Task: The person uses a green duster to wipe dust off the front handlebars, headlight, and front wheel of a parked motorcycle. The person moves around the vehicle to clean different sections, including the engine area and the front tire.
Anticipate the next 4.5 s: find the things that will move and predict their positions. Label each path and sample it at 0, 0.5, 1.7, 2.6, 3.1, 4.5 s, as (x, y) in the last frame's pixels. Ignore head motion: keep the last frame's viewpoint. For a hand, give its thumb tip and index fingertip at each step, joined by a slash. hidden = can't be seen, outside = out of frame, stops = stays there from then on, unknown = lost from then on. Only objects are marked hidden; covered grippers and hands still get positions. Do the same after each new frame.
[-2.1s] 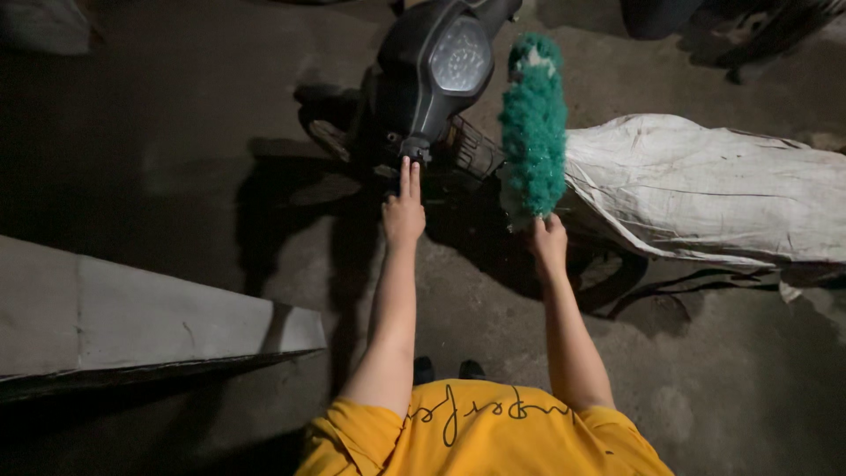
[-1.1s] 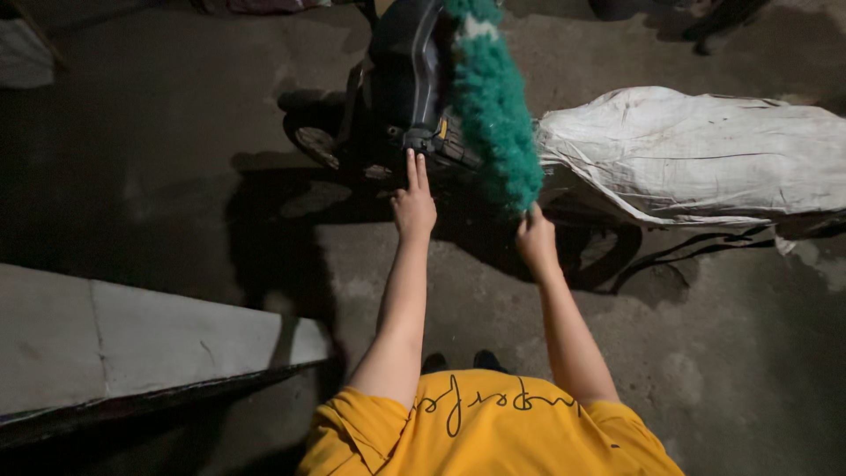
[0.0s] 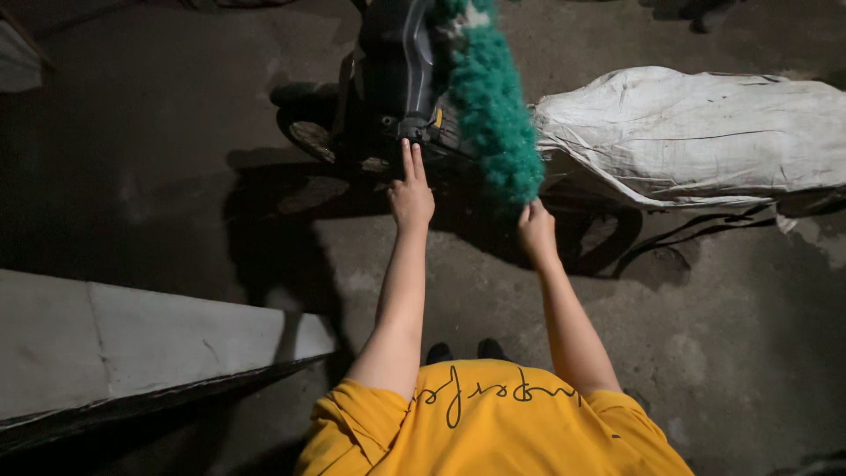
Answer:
green fluffy duster: (493, 100) (518, 99) (520, 114) (473, 96) (515, 107) (506, 89)
right hand: (527, 204)/(525, 199) (533, 203)/(532, 201) (533, 206)/(533, 207) (507, 201)/(506, 205) (529, 192)/(530, 195) (516, 199)/(514, 200)

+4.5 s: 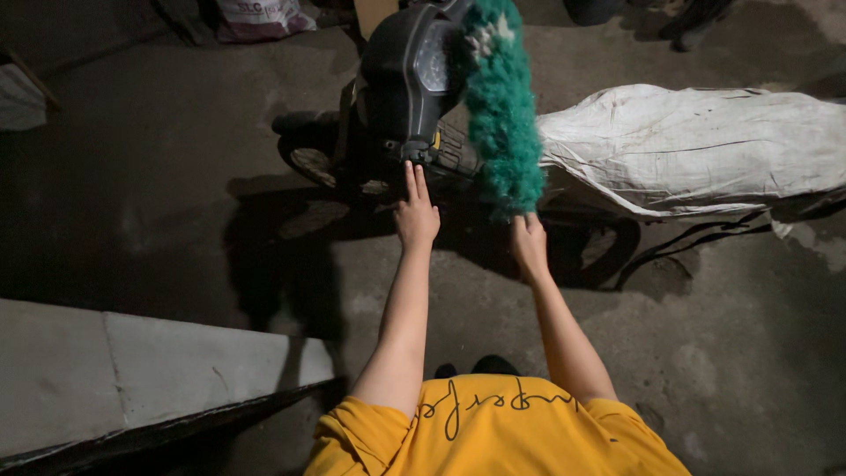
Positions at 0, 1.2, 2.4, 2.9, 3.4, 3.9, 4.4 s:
green fluffy duster: (502, 110) (509, 141) (516, 139) (532, 94) (507, 93) (532, 91) (516, 46)
right hand: (518, 215)/(516, 215) (525, 228)/(521, 236) (541, 219)/(539, 226) (554, 187)/(547, 191) (541, 184)/(539, 185) (551, 174)/(547, 175) (541, 128)/(541, 130)

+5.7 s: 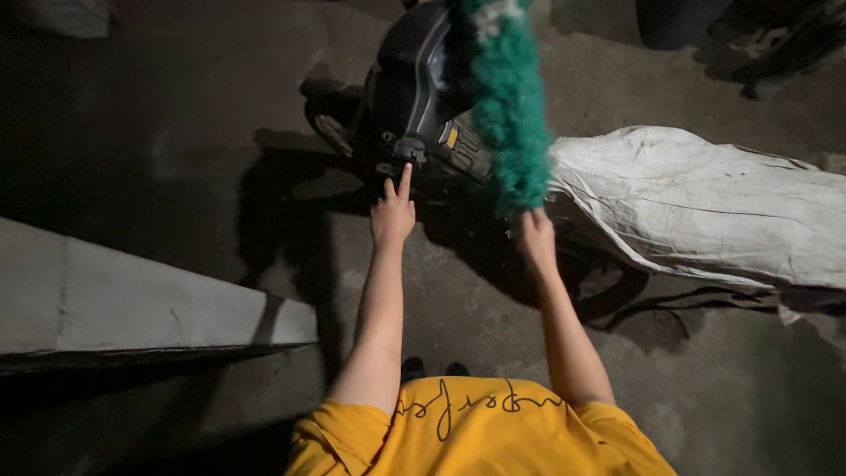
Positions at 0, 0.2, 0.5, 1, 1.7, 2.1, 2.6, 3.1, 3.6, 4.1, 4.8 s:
green fluffy duster: (510, 103) (500, 115) (519, 118) (525, 117) (495, 134) (537, 142) (493, 137) (531, 174) (477, 180) (468, 194) (453, 205)
right hand: (525, 214)/(520, 210) (519, 219)/(519, 218) (529, 223)/(528, 223) (533, 227)/(525, 235) (528, 242)/(527, 244) (550, 239)/(549, 241) (528, 242)/(526, 245) (539, 250)/(538, 252) (495, 246)/(493, 249) (496, 258)/(495, 262) (486, 261)/(486, 262)

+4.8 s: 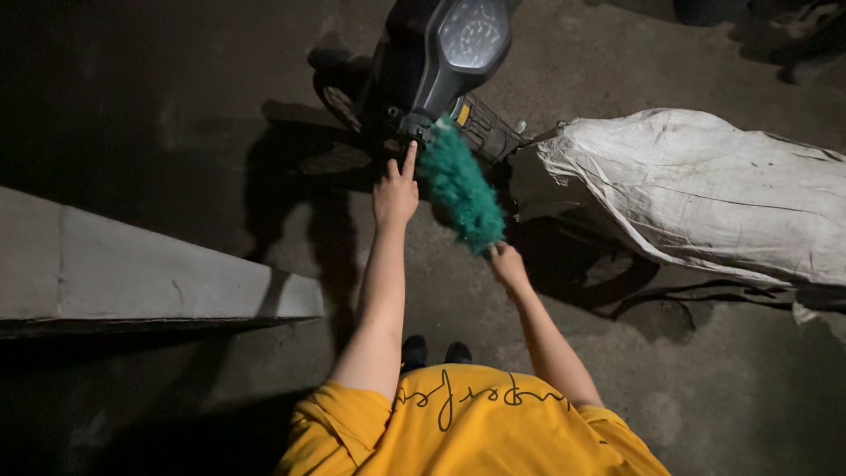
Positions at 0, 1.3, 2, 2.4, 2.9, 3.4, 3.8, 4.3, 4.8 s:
green fluffy duster: (460, 186) (472, 193) (474, 184) (502, 166) (498, 165) (491, 189) (479, 171) (441, 160) (401, 121)
left hand: (413, 184)/(412, 143) (410, 184)/(410, 143) (415, 178)/(405, 142) (420, 210)/(412, 164) (402, 232)/(408, 185) (399, 235)/(407, 190) (379, 243)/(381, 200) (347, 241)/(337, 200) (340, 234)/(332, 193)
right hand: (490, 245)/(490, 246) (498, 253)/(497, 260) (493, 255)/(493, 263) (489, 262)/(487, 262) (479, 272)/(476, 277) (469, 280)/(466, 284) (456, 273)/(452, 271) (422, 266)/(418, 266) (397, 228)/(397, 225)

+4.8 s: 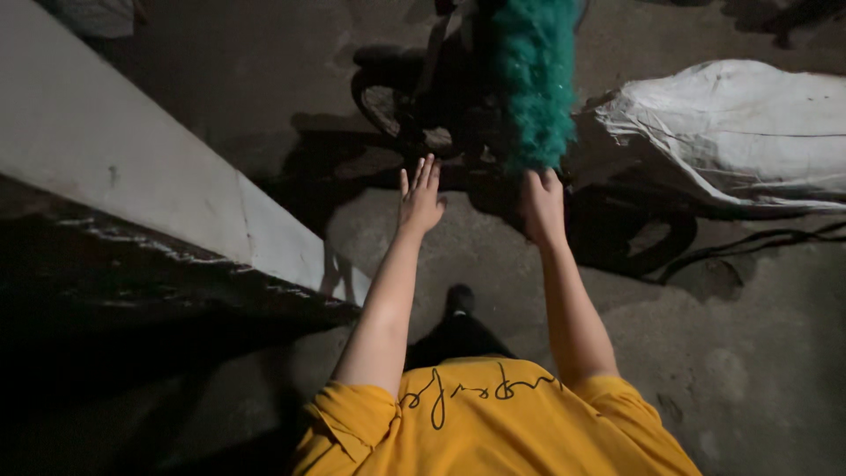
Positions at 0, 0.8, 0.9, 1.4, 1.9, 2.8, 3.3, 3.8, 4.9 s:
green fluffy duster: (535, 66) outside outside outside outside outside outside outside outside
left hand: (442, 202)/(436, 161) (411, 124)/(405, 98) (409, 123)/(402, 97) (429, 109)/(420, 87) (440, 104)/(434, 110) (429, 62)/(427, 52) (393, 45)/(399, 9) (365, 37)/(364, 14) outside
right hand: (530, 171)/(526, 171) (461, 85)/(457, 92) (460, 83)/(457, 89) (462, 68)/(464, 76) (471, 52)/(471, 58) (429, 26)/(439, 30) (418, 22)/(427, 30) (389, 6)/(402, 11) outside

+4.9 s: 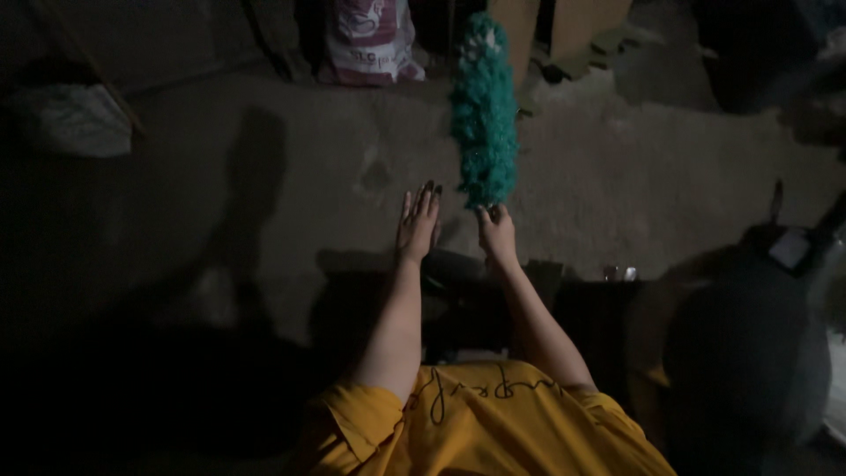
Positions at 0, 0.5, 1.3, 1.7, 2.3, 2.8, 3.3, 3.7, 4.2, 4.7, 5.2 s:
green fluffy duster: (485, 114) (493, 97) (542, 124) (571, 185) (575, 257) (569, 292) (557, 290) (499, 279) (452, 259) (483, 293) (480, 312)
left hand: (430, 214)/(436, 189) (445, 193)/(456, 168) (465, 198)/(482, 172) (475, 221)/(498, 200) (475, 278)/(510, 266) (456, 309)/(491, 299) (442, 295)/(467, 277) (402, 266)/(425, 249) (393, 267)/(415, 263) (399, 298)/(423, 295) (390, 290)/(413, 279)
right hand: (480, 206)/(485, 204) (493, 185)/(495, 186) (524, 203)/(523, 209) (523, 261)/(530, 264) (511, 340)/(522, 340) (507, 377)/(521, 373) (481, 363)/(474, 361) (414, 333)/(414, 329) (384, 313)/(396, 320) (404, 352)/(417, 358) (405, 360)/(419, 363)

